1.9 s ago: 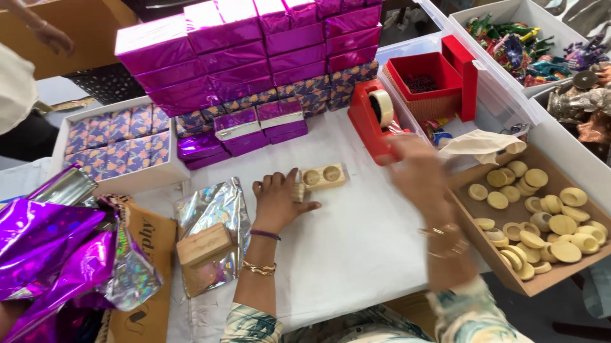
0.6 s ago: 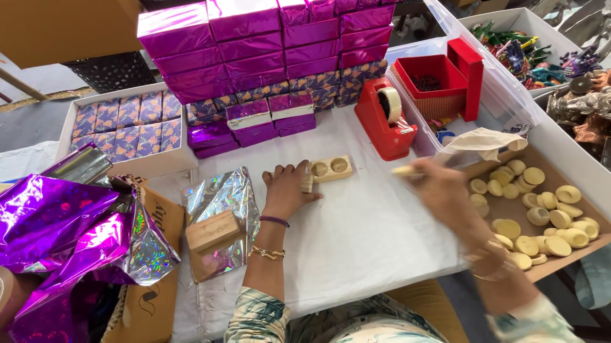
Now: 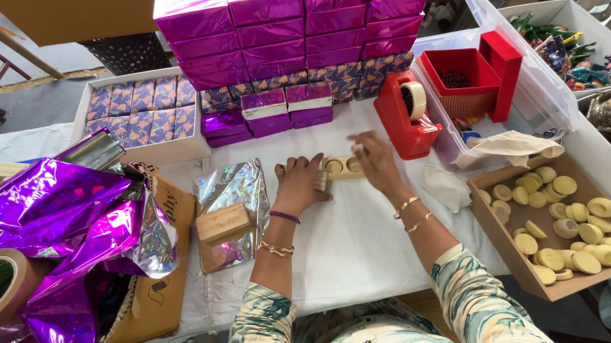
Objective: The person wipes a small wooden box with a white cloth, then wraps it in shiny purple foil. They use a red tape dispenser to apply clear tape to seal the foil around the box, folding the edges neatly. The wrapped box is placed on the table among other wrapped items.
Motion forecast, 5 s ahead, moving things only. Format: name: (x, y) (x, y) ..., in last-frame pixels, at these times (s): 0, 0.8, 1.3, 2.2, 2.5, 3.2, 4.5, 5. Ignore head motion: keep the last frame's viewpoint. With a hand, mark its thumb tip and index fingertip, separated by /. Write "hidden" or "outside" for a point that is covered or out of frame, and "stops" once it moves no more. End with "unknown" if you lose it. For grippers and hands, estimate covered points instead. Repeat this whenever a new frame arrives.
wooden box base with two round recesses: (343, 167) (343, 167) (346, 165) (347, 177) (340, 180) stops
ribbed wooden box lid: (320, 179) (309, 179) (303, 167) (341, 170) (337, 173) stops
purple and silver foil sheet: (232, 197) (232, 197) (232, 197) (232, 197) (232, 197) (241, 197) (254, 182) (298, 151)
smooth brown wooden block: (223, 223) (223, 223) (223, 223) (223, 223) (235, 221) (234, 228) (251, 214) (230, 214)
pair of small wooden discs: (385, 169) (341, 167) (343, 164) hidden hidden hidden hidden hidden
left hand: (330, 202)/(320, 155) (305, 195)/(294, 154) (294, 172)/(270, 142) (341, 185)/(325, 157) (241, 207)/(214, 171) (248, 229)/(226, 189) (257, 227)/(238, 202) (245, 214)/(199, 187)
right hand: (351, 152)/(347, 147) (357, 168)/(346, 157) (349, 179)/(356, 136) (347, 189)/(340, 161) (344, 182)/(342, 151) (278, 243)/(269, 240) (279, 175)/(270, 174) (327, 152)/(317, 148)

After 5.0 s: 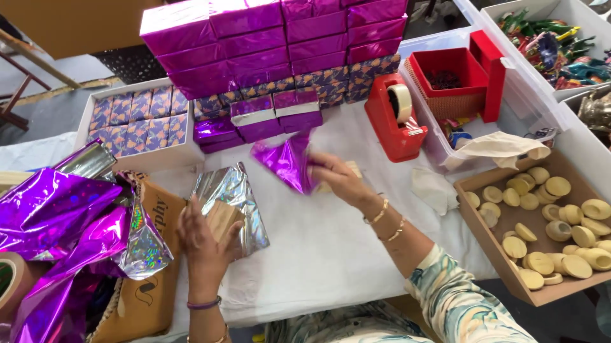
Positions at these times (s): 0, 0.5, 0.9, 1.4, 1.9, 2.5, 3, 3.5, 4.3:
wooden box base with two round recesses: (327, 186) (336, 189) (343, 191) (351, 150) (348, 152) (325, 193) (330, 186) (328, 185) hidden
ribbed wooden box lid: (350, 170) (344, 177) (339, 183) (356, 140) (351, 143) (325, 184) (329, 178) (327, 177) hidden
purple and silver foil sheet: (285, 162) (341, 236) (318, 229) (314, 228) (327, 197) (329, 196) (322, 193) (316, 170) (323, 172)
left hand: (237, 224)/(190, 199) (307, 227)/(314, 220) (276, 199)/(275, 197) (291, 202)/(292, 182) (335, 181)/(327, 159) (291, 160)/(285, 139) (327, 198)/(318, 175) (319, 200)/(314, 164) (309, 182)/(305, 178)
right hand: (315, 162)/(307, 158) (327, 185)/(322, 186) (338, 207)/(332, 173) (353, 166)/(370, 138) (352, 167)/(365, 138) (335, 199)/(332, 171) (359, 234)/(346, 212) (336, 203)/(334, 196) (343, 172)/(348, 175)

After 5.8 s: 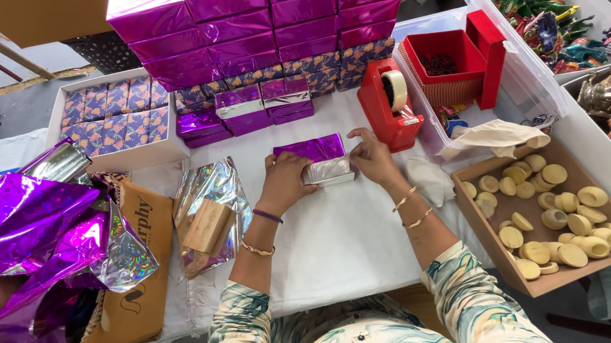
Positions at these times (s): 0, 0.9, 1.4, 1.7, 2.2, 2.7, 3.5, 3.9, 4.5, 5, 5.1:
left hand: (317, 191)/(310, 167) (316, 196)/(311, 175) (316, 189)/(311, 185) (316, 188)/(313, 183) (319, 189)/(314, 185) (318, 190)/(313, 186) (318, 189)/(312, 186) (316, 188)/(311, 185) (315, 190)/(311, 186) (316, 188)/(312, 179) (315, 189)/(307, 162)
right hand: (345, 160)/(347, 140) (329, 191)/(329, 174) (328, 202)/(322, 179) (341, 166)/(336, 160) (417, 108)/(420, 105) (421, 108)/(433, 94) (420, 131)/(434, 108) (336, 177)/(336, 156) (326, 184)/(322, 168) (328, 148)/(328, 121) (327, 154)/(328, 119)

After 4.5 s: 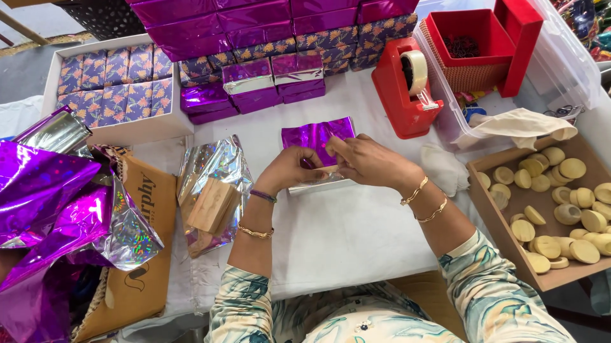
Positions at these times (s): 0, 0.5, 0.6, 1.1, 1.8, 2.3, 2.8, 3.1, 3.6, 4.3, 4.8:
purple and silver foil sheet: (320, 152) (324, 154) (326, 154) (328, 151) (331, 170) (327, 164) (332, 152) (336, 144) (338, 149) (334, 163) (340, 151)
left hand: (324, 176)/(320, 172) (326, 175)/(321, 165) (324, 176)/(317, 147) (330, 159)/(318, 140) (307, 178)/(306, 173) (311, 172)/(315, 151) (308, 149)/(284, 114) (335, 178)/(332, 139) (337, 182)/(332, 154) (307, 165)/(308, 158) (332, 168)/(333, 156)
right hand: (338, 171)/(334, 154) (340, 134)/(341, 105) (337, 140)/(341, 102) (343, 132)/(344, 123) (350, 184)/(343, 139) (351, 161)/(346, 152) (349, 144)/(351, 144) (350, 136)/(352, 139) (354, 135)/(354, 128) (361, 157)/(361, 150) (352, 163)/(350, 153)

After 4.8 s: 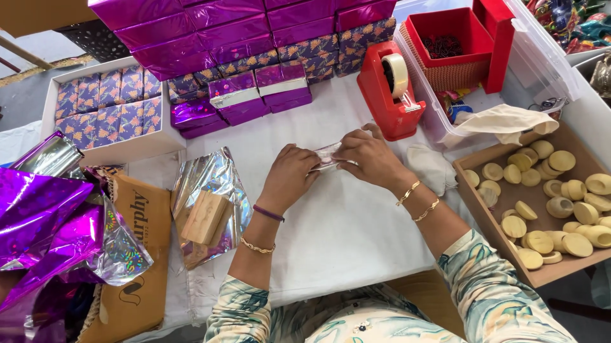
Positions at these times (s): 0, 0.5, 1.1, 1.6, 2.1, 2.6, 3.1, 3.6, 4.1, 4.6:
left hand: (319, 175)/(319, 163) (318, 169)/(316, 159) (320, 167)/(318, 163) (320, 168)/(318, 164) (320, 167)/(319, 164) (318, 166)/(317, 164) (318, 166)/(316, 164) (316, 165)/(315, 163) (308, 170)/(316, 163) (307, 171)/(315, 163)
right hand: (339, 168)/(336, 159) (337, 161)/(335, 157) (419, 104)/(423, 102) (411, 105)/(414, 103) (418, 96)/(419, 97) (422, 108)/(437, 86) (416, 121)/(427, 102) (347, 167)/(347, 153) (330, 153)/(325, 139) (327, 156)/(343, 137)

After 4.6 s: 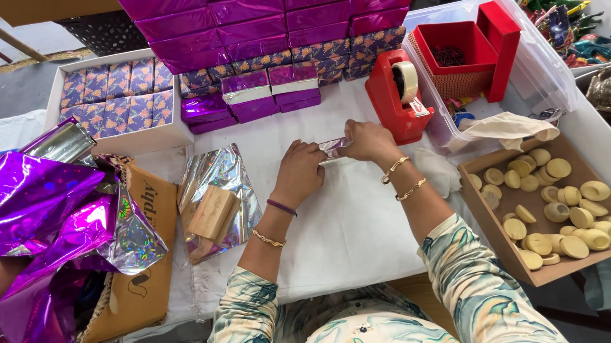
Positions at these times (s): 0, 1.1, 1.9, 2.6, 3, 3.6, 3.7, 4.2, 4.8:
left hand: (317, 168)/(325, 161) (339, 155)/(326, 132) (313, 149)/(319, 142) (325, 153)/(314, 149) (323, 151)/(311, 134) (327, 148)/(319, 135) (328, 149)/(316, 134) (328, 151)/(315, 131) (329, 150)/(328, 137)
right hand: (336, 155)/(352, 138) (319, 155)/(345, 139) (327, 165)/(326, 148) (331, 147)/(338, 151) (333, 149)/(335, 147) (327, 143)/(348, 121) (329, 136)/(344, 115) (337, 151)/(359, 134) (328, 162)/(340, 144)

